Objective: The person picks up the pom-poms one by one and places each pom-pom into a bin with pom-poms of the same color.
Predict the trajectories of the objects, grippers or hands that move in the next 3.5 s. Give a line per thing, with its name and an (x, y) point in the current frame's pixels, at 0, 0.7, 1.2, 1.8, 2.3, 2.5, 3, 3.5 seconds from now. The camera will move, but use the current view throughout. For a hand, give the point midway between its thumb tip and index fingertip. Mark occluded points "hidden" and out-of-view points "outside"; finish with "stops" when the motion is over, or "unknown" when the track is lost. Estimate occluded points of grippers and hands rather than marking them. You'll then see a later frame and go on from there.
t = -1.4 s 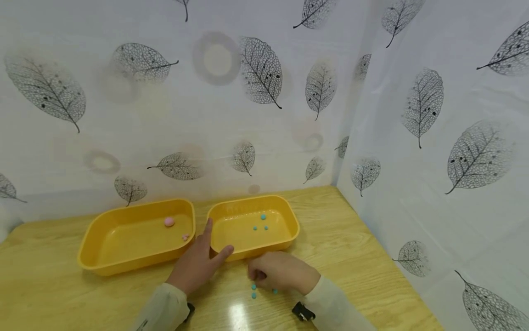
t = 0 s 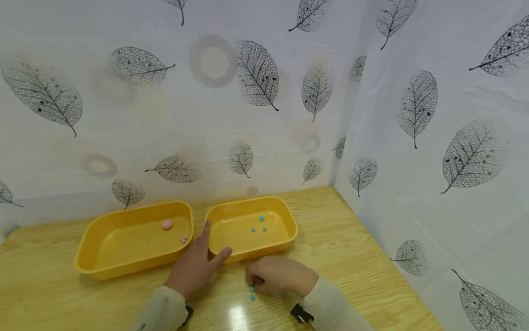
small blue pom-pom: (252, 289) (252, 289) (252, 289) (250, 289) (251, 275) (251, 269) (251, 254) (256, 239)
right hand: (252, 289) (251, 290) (251, 290) (250, 292) (250, 290) (252, 285) (251, 256) (256, 242)

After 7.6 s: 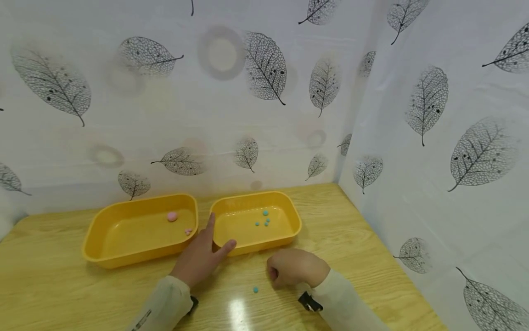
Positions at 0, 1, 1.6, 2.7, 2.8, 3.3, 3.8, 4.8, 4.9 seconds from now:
right hand: (277, 285) (275, 285) (264, 272) (277, 221) (277, 220) (277, 224) (273, 224) (278, 234) (277, 238)

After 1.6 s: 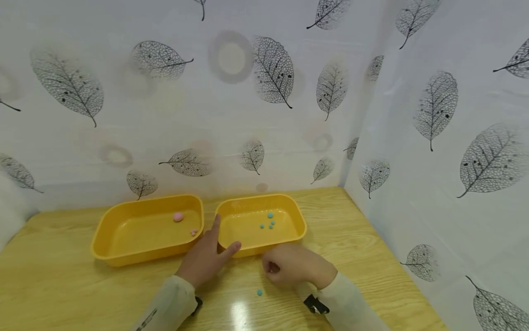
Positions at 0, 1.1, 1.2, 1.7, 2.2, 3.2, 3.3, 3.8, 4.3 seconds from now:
right hand: (269, 275) (282, 223) (282, 223) (282, 227) (279, 227) (283, 237) (282, 241) (259, 286) (258, 296)

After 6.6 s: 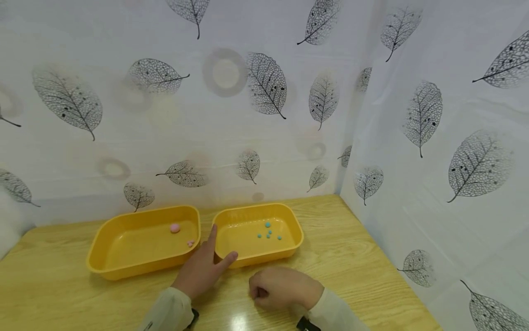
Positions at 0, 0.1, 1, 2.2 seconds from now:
right hand: (255, 302) (255, 301) (256, 275) (264, 232)

